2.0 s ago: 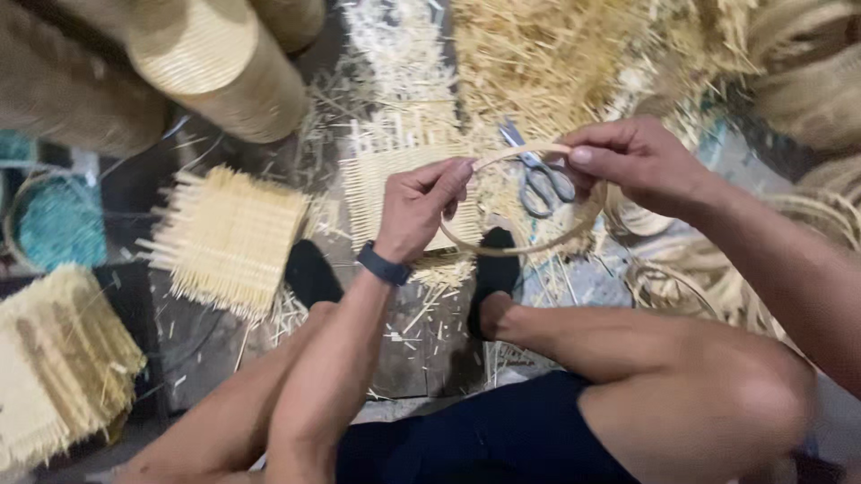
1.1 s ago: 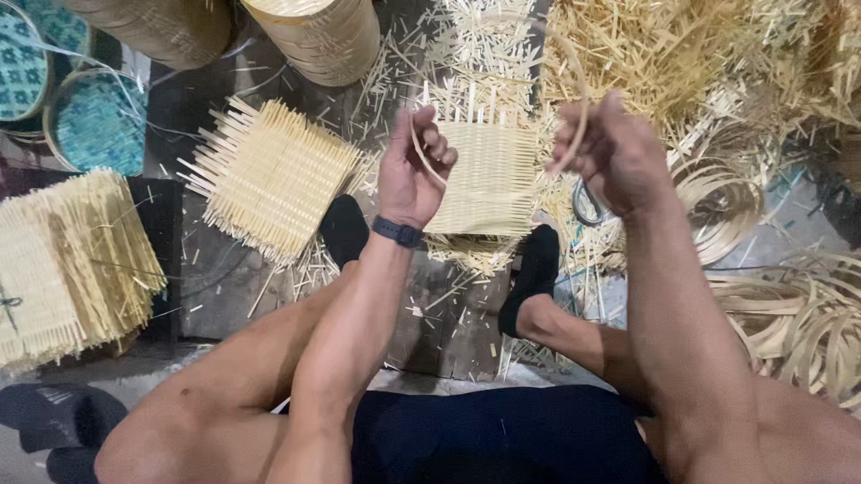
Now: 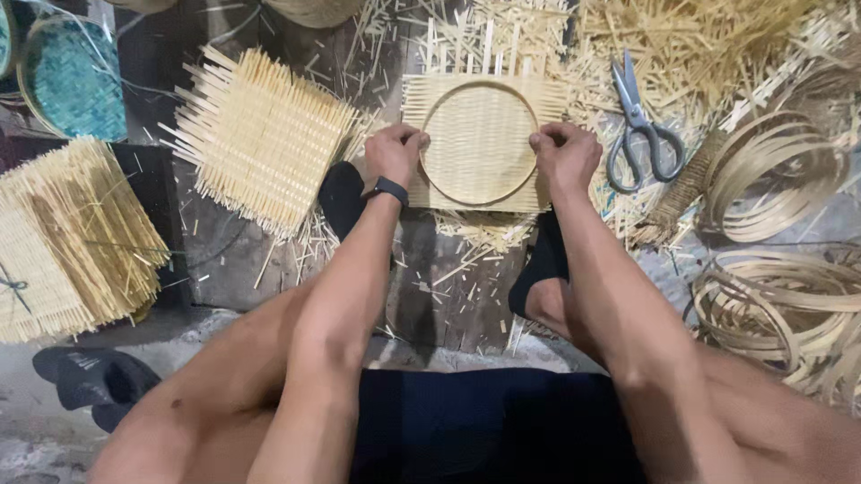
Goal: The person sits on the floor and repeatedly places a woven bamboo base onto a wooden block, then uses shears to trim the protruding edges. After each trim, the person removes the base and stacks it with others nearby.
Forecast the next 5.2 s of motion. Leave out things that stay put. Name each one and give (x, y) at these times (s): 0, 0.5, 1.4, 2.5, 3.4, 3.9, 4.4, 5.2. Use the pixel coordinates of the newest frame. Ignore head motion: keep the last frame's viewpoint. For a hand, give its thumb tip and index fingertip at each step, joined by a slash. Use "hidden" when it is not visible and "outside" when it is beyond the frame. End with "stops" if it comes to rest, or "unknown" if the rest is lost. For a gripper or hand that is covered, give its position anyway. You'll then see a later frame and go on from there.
bamboo hoop: (479, 142) (484, 145) (484, 150) (487, 135) (476, 137) (472, 144) (484, 192) (491, 159)
woven bamboo base: (480, 141) (480, 141) (489, 132) (487, 123) (473, 132) (465, 143) (475, 212) (488, 155)
left hand: (422, 137)/(416, 132) (428, 138)/(421, 136) (463, 99)/(459, 83) (484, 69)/(469, 85) (436, 112)/(432, 121) (484, 164)/(499, 130) (496, 221)/(475, 210) (511, 214)/(524, 199)
right hand: (537, 136)/(545, 131) (541, 141)/(548, 136) (465, 213)/(473, 136) (508, 60)/(514, 80) (436, 85)/(461, 87) (486, 102)/(484, 77) (523, 165)/(522, 151) (469, 168)/(457, 134)

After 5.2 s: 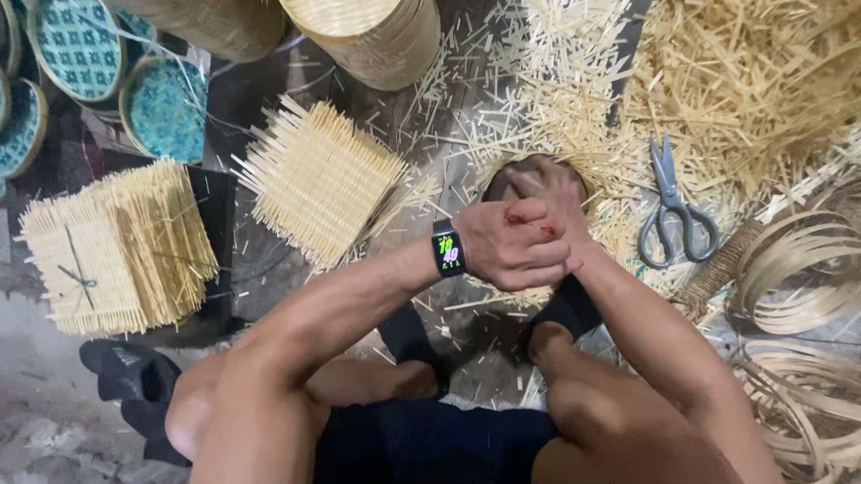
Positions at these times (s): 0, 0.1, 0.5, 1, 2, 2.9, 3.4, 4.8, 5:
woven bamboo base: (535, 208) (537, 208) (544, 214) (544, 214) (532, 214) (530, 216) (531, 213) (517, 206) (518, 207)
round wooden block: (535, 199) (537, 199) (544, 203) (546, 208) (532, 211) (535, 214) (531, 210) (520, 209) (520, 211)
metal shears: (671, 206) (671, 206) (671, 206) (662, 233) (622, 233) (594, 210) (590, 199) (589, 207) (596, 210)
left hand: (550, 268)/(566, 257) (551, 261)/(559, 252) (546, 248)/(546, 237) (550, 246)/(543, 187) (541, 250)/(541, 188) (521, 253)/(560, 212) (540, 243)/(525, 181) (529, 250)/(521, 184) (522, 257)/(531, 188)
right hand: (511, 211)/(505, 177) (516, 213)/(508, 185) (544, 219)/(556, 187) (656, 262)/(674, 256) (604, 258)/(636, 253) (608, 227)/(638, 213) (606, 223)/(630, 210) (597, 232)/(627, 218) (610, 230)/(630, 223)

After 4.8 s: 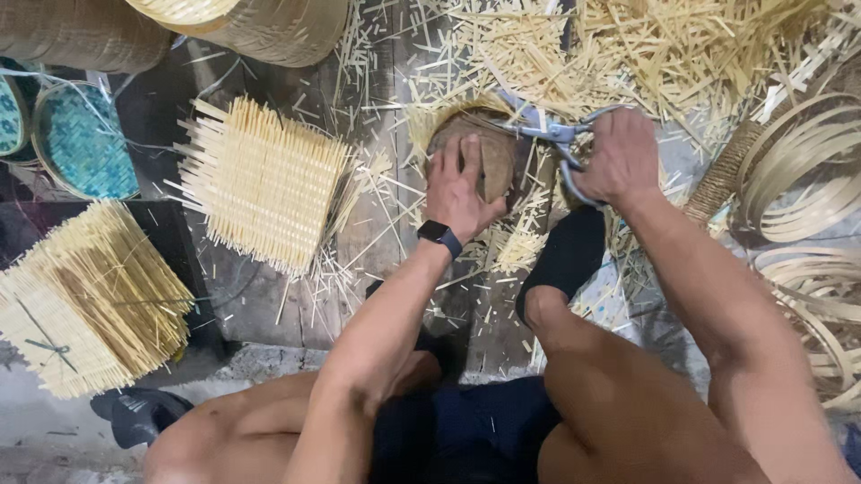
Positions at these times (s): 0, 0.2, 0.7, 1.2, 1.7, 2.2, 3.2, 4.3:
bamboo hoop: (478, 159) (477, 163) (476, 168) (484, 172) (479, 182) (477, 176) (489, 184) (494, 183)
round wooden block: (479, 161) (478, 164) (478, 168) (484, 172) (479, 182) (478, 176) (488, 185) (492, 181)
metal shears: (558, 137) (568, 140) (568, 141) (560, 147) (570, 144) (591, 158) (591, 100) (591, 100)
left hand: (500, 203)/(472, 134) (494, 213)/(482, 136) (502, 202)/(465, 134) (499, 221)/(499, 149) (487, 234)/(498, 150) (504, 202)/(469, 135) (499, 126)/(499, 120) (442, 178)/(439, 177)
right hand: (575, 162)/(607, 138) (589, 156)/(612, 143) (580, 160)/(611, 135) (580, 162)/(602, 136) (589, 162)/(607, 149) (581, 181)/(599, 168) (537, 169)/(542, 172) (544, 186)/(547, 187)

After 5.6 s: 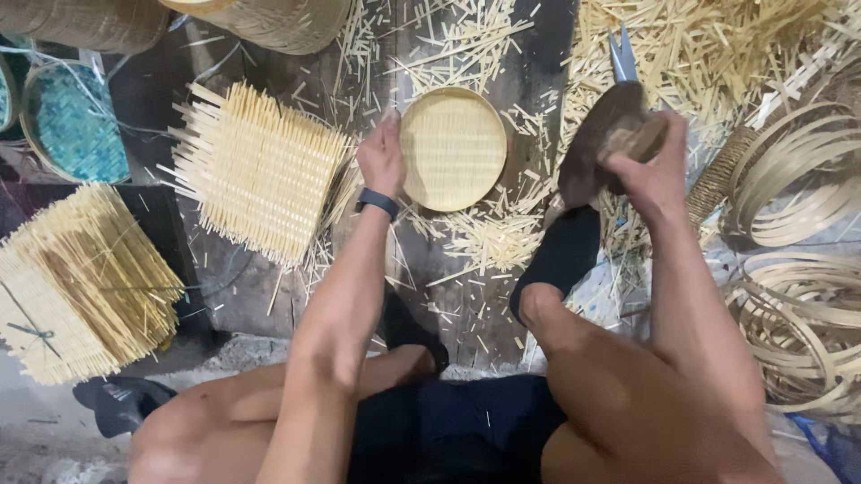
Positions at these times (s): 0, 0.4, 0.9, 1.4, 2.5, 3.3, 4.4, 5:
bamboo hoop: (453, 149) (430, 118) outside hidden hidden hidden outside outside
woven bamboo base: (453, 149) (430, 118) outside hidden hidden hidden outside outside
round wooden block: (612, 142) (625, 152) (618, 149) (625, 141) (492, 149) hidden hidden hidden
woven bamboo base: (258, 171) (258, 171) (258, 171) (258, 171) (262, 136) (495, 152) (491, 137) (491, 137)
left hand: (396, 115)/(397, 119) (474, 173)/(479, 149) outside outside (254, 179)/(256, 167) (442, 163)/(424, 150) (513, 148)/(493, 109) (637, 191)/(636, 144)
right hand: (607, 161)/(652, 116) (601, 173)/(650, 117) (598, 166)/(649, 111) (612, 144)/(669, 94) (572, 142)/(567, 139) (544, 153)/(558, 142) outside outside

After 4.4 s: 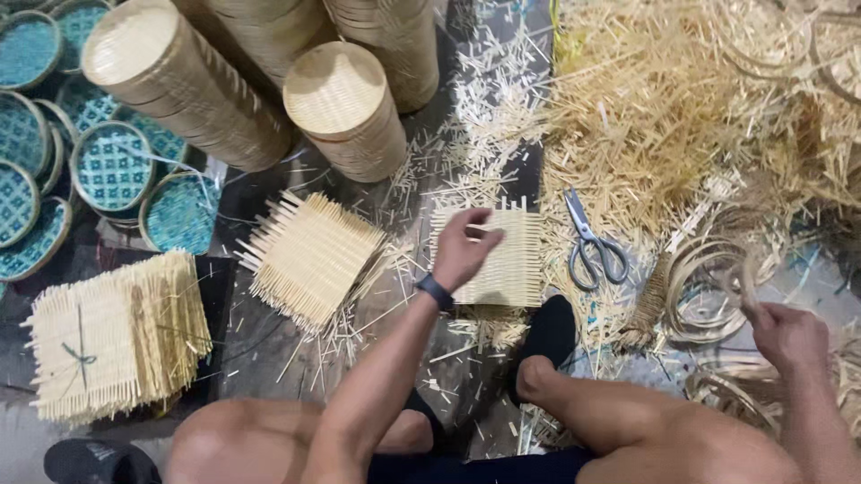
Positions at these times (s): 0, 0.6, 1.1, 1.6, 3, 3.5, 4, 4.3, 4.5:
bamboo hoop: (748, 276) (794, 216) (514, 220) (534, 290) (479, 250) (481, 241) (479, 240) (478, 243) (483, 247)
left hand: (499, 233)/(486, 213) (567, 239)/(567, 223) (517, 214)/(535, 212) (487, 222)/(491, 240) (417, 204)/(420, 221) (439, 241)/(434, 236) (438, 246)/(432, 235) (437, 250)/(431, 240) (438, 250)/(431, 243)
right hand: (743, 302)/(757, 304) (800, 276)/(793, 272) (533, 284)/(541, 259) (512, 237)/(516, 224) (525, 199)/(539, 221) (521, 231)/(525, 226) stops

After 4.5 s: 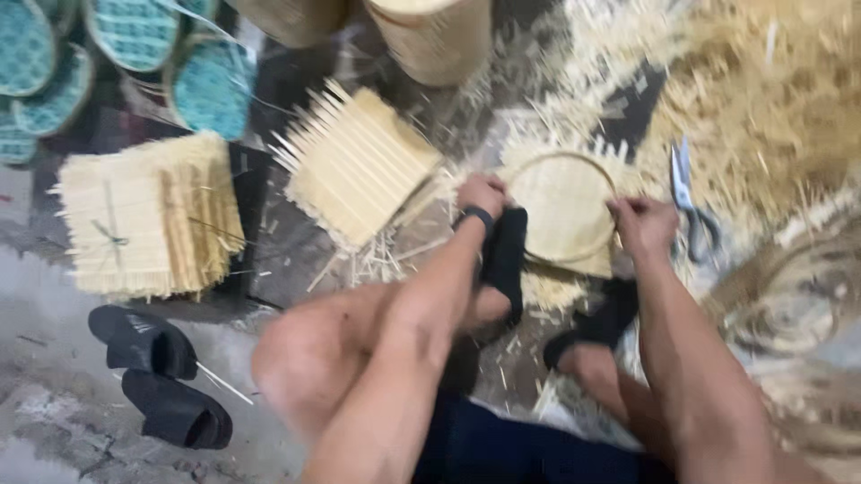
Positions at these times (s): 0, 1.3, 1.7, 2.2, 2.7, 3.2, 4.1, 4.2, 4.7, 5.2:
round wooden block: hidden hidden hidden (569, 234) (552, 236) (569, 217) (573, 225) (572, 226) (572, 241) (570, 229)
metal shears: (689, 204) (689, 204) (689, 204) (689, 204) (657, 222) (676, 261) (637, 247) (646, 247) (636, 240) (622, 231)
woven bamboo base: (565, 204) (574, 208) (565, 228) (585, 214) (552, 241) (566, 222) (571, 229) (569, 231) (569, 243) (567, 232)
bamboo hoop: (561, 207) (565, 209) (562, 227) (582, 220) (552, 239) (568, 219) (573, 226) (572, 227) (572, 241) (570, 230)
left hand: (505, 198)/(499, 187) (568, 157)/(570, 157) (569, 169)/(567, 171) (625, 223)/(640, 204) (574, 265)/(551, 207) (580, 250)/(577, 188) (593, 261)/(577, 202) (588, 264)/(578, 204) (558, 277)/(595, 225) (571, 268)/(575, 211)
right hand: (612, 197)/(618, 200) (544, 223)/(556, 186) (591, 169)/(593, 195) (752, 237)/(763, 252) (646, 262)/(682, 243) (653, 285)/(668, 284) (640, 266)/(666, 262) (641, 265)/(671, 263) (638, 257)/(672, 244) (633, 255)/(658, 248)

